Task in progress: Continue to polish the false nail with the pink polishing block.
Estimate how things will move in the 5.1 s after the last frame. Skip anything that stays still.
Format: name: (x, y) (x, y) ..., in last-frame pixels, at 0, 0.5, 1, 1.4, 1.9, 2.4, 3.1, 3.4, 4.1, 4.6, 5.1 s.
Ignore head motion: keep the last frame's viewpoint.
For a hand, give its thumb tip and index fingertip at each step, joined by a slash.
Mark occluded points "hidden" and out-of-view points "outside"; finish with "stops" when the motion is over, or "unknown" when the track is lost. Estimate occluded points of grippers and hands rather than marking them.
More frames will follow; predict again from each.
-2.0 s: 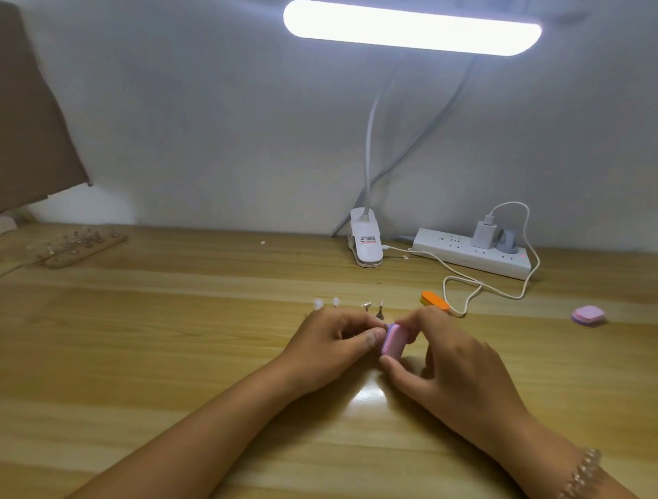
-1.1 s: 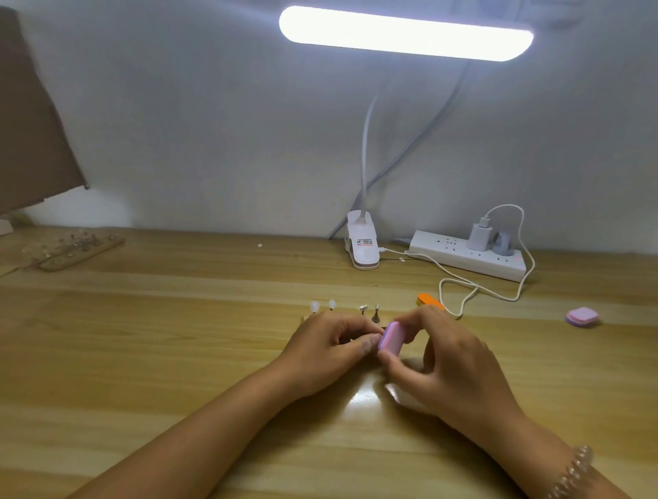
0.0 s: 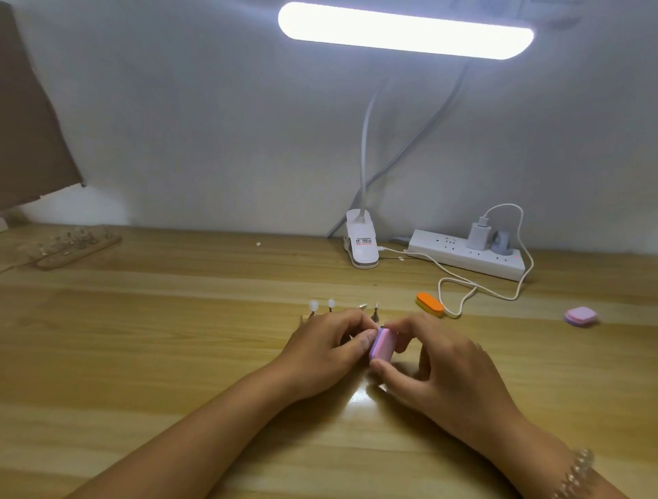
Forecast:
pink polishing block: (382, 346) (395, 330) (380, 348) (394, 336) (391, 339) (401, 328) (393, 337) (391, 336) (396, 325) (386, 339) (386, 336)
false nail on metal peg: (375, 327) (379, 332) hidden hidden hidden (360, 300) (343, 311) hidden hidden hidden hidden
false nail on metal peg: (362, 310) (362, 310) (362, 310) (362, 310) (362, 310) (362, 310) (362, 310) (362, 315) (380, 333) (379, 327) (377, 321)
left hand: (371, 331)/(377, 339) (372, 334)/(380, 334) (373, 345)/(381, 340) (382, 351)/(378, 344) (380, 350)/(381, 345) (360, 305)/(360, 304) (355, 313)/(348, 293) (363, 320)/(361, 308) (385, 336)/(385, 332) stops
right hand: (376, 364)/(389, 339) (386, 353)/(397, 324) (376, 367)/(381, 337) (385, 349)/(393, 332) (381, 351)/(389, 335) (394, 343)/(402, 332) (386, 351)/(395, 335) (384, 352)/(393, 336) (387, 341)/(397, 325) (378, 353)/(389, 335) (379, 352)/(387, 327)

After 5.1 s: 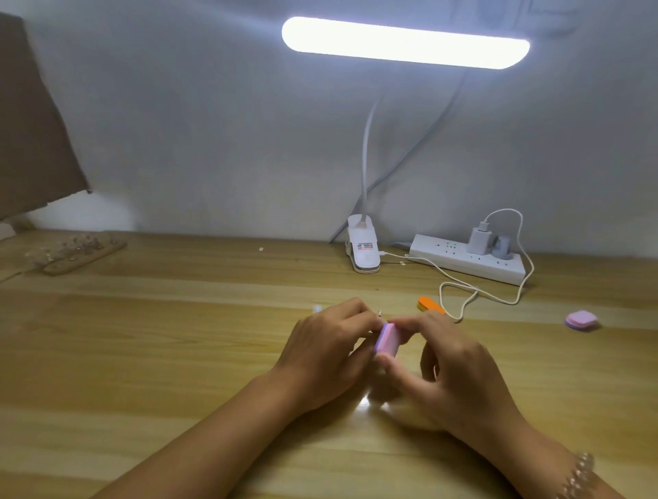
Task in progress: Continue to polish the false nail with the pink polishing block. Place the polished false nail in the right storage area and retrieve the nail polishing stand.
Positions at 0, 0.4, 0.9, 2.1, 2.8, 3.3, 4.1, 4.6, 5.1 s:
pink polishing block: (388, 341) (415, 321) (412, 322) (399, 314) (420, 299) (422, 298) (408, 341) (406, 349) (430, 334)
wooden nail stand: (351, 330) (351, 330) (351, 330) (351, 330) (351, 330) (351, 330) (351, 330) (361, 316) outside
false nail on metal peg: (379, 325) (378, 320) (365, 318) hidden hidden hidden hidden (373, 306) hidden
false nail on metal peg: (379, 316) (379, 316) (379, 316) (384, 320) (393, 318) (393, 317) (378, 320) (388, 308) hidden
left hand: (383, 338)/(386, 332) (374, 319)/(376, 320) (368, 325)/(364, 316) (392, 317)/(382, 321) (394, 318)/(386, 320) (395, 318)/(386, 321) (379, 321)/(377, 315) (361, 299)/(358, 280) (446, 346)/(427, 335)
right hand: (382, 356)/(389, 331) (405, 333)/(416, 328) (404, 332)/(416, 328) (389, 327)/(399, 313) (406, 310)/(420, 300) (402, 312)/(417, 302) (382, 335)/(392, 310) (386, 312)/(394, 310) outside

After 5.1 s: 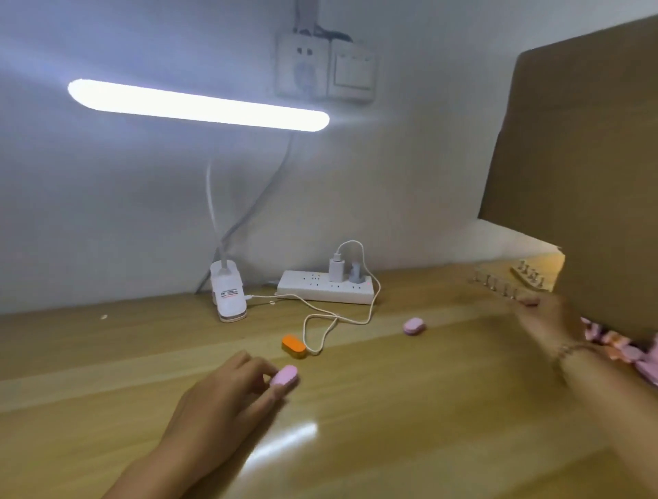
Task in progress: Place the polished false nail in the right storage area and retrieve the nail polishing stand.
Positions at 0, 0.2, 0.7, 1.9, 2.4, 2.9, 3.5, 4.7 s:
pink polishing block: (285, 378) (345, 378) (404, 359) (235, 423) hidden hidden (314, 357) (306, 383)
wooden nail stand: (501, 292) (507, 295) (507, 273) hidden hidden hidden hidden hidden
wooden nail stand: outside outside outside outside hidden hidden (245, 421) (239, 413)
wooden nail stand: outside outside outside outside hidden hidden (225, 400) (226, 381)
left hand: (289, 390)/(283, 378) (364, 383)/(339, 378) (422, 353)/(392, 348) (3, 390)/outside unknown
right hand: (508, 304)/(509, 318) (510, 300)/(519, 320) (514, 277)/(524, 270) (204, 438)/(220, 424) unknown

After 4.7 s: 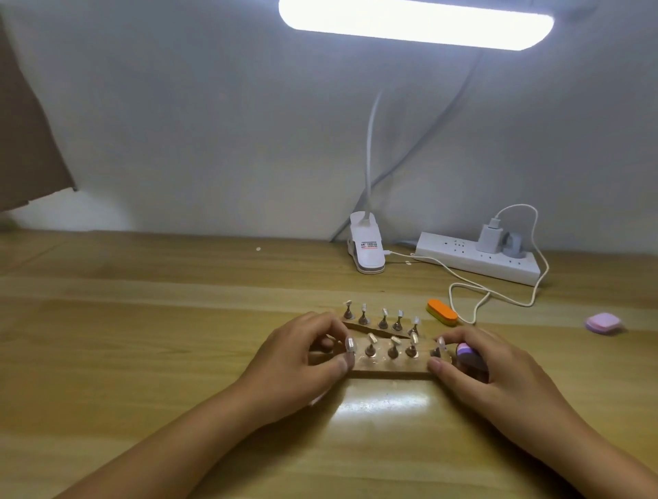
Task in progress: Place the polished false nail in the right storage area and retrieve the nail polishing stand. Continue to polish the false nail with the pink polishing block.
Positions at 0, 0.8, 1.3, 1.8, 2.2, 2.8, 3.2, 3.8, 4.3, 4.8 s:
pink polishing block: (468, 355) (405, 361) (405, 356) (389, 366) (385, 400) (401, 368) (403, 364) (393, 364) (384, 388) (383, 387)
false nail on metal peg: (351, 350) (379, 411) (386, 408) (371, 357) (376, 364) (383, 373) (385, 370) (378, 357) hidden hidden
left hand: (350, 359)/(351, 350) (375, 372)/(388, 376) (389, 407)/(380, 400) (369, 361)/(378, 365) (372, 375)/(386, 386) (376, 377)/(388, 393) (379, 376)/(384, 391) (369, 367)/(376, 372) (372, 369)/(389, 384) (372, 372)/(389, 389)
right hand: (428, 366)/(433, 349) (403, 368)/(382, 321) (408, 374)/(384, 337) (393, 395)/(384, 347) (371, 428)/(395, 385) (383, 398)/(409, 360) (383, 394)/(411, 360) (381, 389)/(402, 345) (376, 409)/(396, 368) (379, 410)/(397, 368)

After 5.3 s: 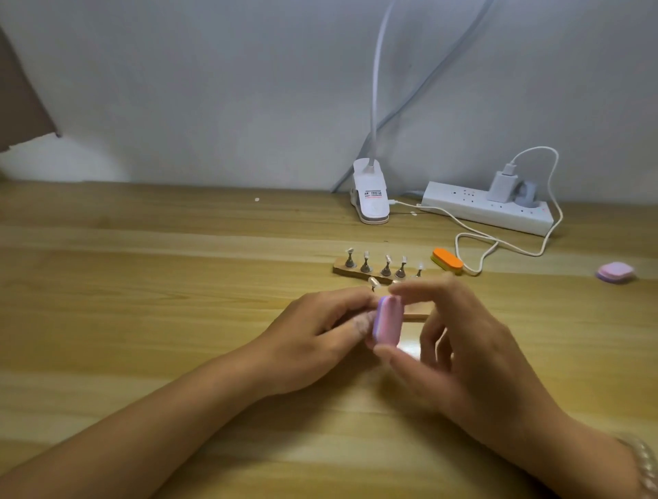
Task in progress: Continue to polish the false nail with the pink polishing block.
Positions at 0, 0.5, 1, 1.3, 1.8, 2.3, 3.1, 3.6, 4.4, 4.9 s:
pink polishing block: (388, 322) (402, 307) (400, 306) (406, 308) (408, 309) (387, 332) (408, 303) (405, 305) (386, 331) (387, 325)
left hand: (378, 314)/(387, 333) (377, 310)/(385, 327) (371, 314)/(383, 325) (379, 313)/(392, 328) (380, 315)/(396, 330) (377, 319)/(393, 337) (375, 312)/(389, 327) (374, 317)/(388, 329) (375, 308)/(385, 319) (375, 314)/(390, 329)
right hand: (380, 348)/(394, 298) (382, 340)/(412, 302) (376, 337)/(409, 298) (383, 337)/(415, 303) (384, 335)/(417, 302) (377, 350)/(399, 313) (392, 335)/(418, 303) (379, 329)/(413, 301) (376, 352)/(406, 316) (377, 348)/(401, 310)

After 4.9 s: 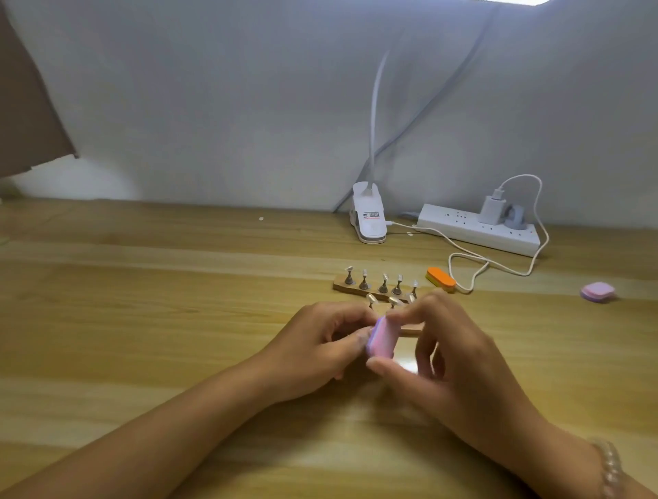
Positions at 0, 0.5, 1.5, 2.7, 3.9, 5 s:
pink polishing block: (383, 337) (394, 320) (402, 316) (402, 317) (382, 339) (401, 316)
right hand: (374, 358)/(396, 325) (379, 349)/(398, 317) (381, 339)/(402, 313) (386, 340)/(406, 315) (371, 356)/(396, 322) (383, 336)/(408, 310)

